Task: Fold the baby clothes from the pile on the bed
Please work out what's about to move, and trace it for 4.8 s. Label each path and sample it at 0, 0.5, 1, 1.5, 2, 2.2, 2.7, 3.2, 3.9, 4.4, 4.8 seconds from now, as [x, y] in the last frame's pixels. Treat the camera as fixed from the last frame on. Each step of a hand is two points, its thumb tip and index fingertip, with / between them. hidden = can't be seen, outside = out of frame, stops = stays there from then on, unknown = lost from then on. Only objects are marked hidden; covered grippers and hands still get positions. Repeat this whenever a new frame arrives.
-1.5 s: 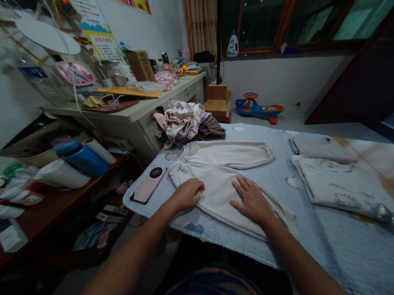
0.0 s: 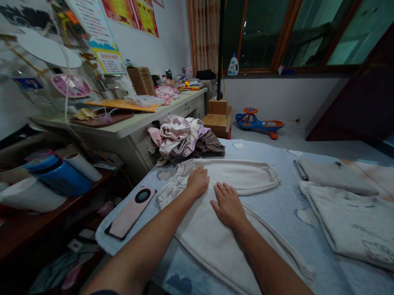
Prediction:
left hand: [208, 177]/[207, 171] [212, 177]/[211, 169] [201, 176]/[203, 169] [217, 187]/[217, 178] [218, 188]/[217, 178] [217, 187]/[217, 180] [221, 193]/[223, 190] [222, 197]/[225, 189] [222, 202]/[226, 192] [216, 184]/[217, 178] [217, 190]/[217, 180]
right hand: [212, 201]/[214, 186] [220, 192]/[224, 183] [221, 194]/[224, 183] [224, 191]/[228, 182] [236, 187]/[229, 182] [232, 188]/[230, 187] [227, 194]/[230, 196] [230, 197]/[229, 203] [228, 188]/[224, 184] [246, 186]/[246, 183] [231, 188]/[233, 179]

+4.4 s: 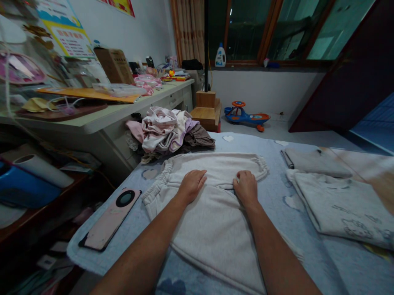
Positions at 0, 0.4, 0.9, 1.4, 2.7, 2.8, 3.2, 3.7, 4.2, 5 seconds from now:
right hand: [237, 178]/[237, 175] [223, 181]/[224, 173] [216, 172]/[222, 162] [236, 167]/[245, 161] [227, 170]/[227, 162] [227, 169]/[230, 161] [235, 166]/[244, 160] [229, 168]/[230, 160] [228, 169]/[229, 162] [231, 167]/[241, 161]

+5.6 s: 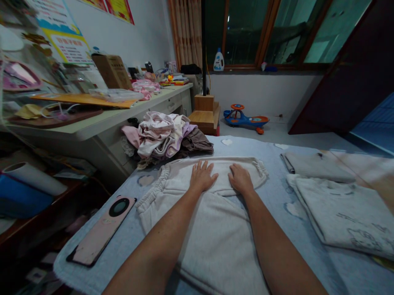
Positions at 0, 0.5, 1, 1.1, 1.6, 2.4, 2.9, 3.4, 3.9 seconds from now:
light gray baby pants: [212, 207] [212, 207] [212, 207] [212, 207] [212, 207] [214, 209] [214, 213] [213, 218] [213, 204]
left hand: [217, 175]/[212, 164] [211, 183]/[211, 175] [204, 197]/[202, 182] [204, 197]/[202, 182] [178, 187]/[182, 180] [170, 182]/[157, 168] [167, 179]/[158, 167] [169, 190]/[169, 184] [171, 185]/[173, 177]
right hand: [230, 174]/[230, 167] [235, 171]/[240, 165] [234, 174]/[238, 167] [227, 180]/[229, 170] [253, 193]/[249, 185] [259, 177]/[255, 176] [258, 200]/[261, 183] [258, 219]/[255, 216] [260, 195]/[259, 194]

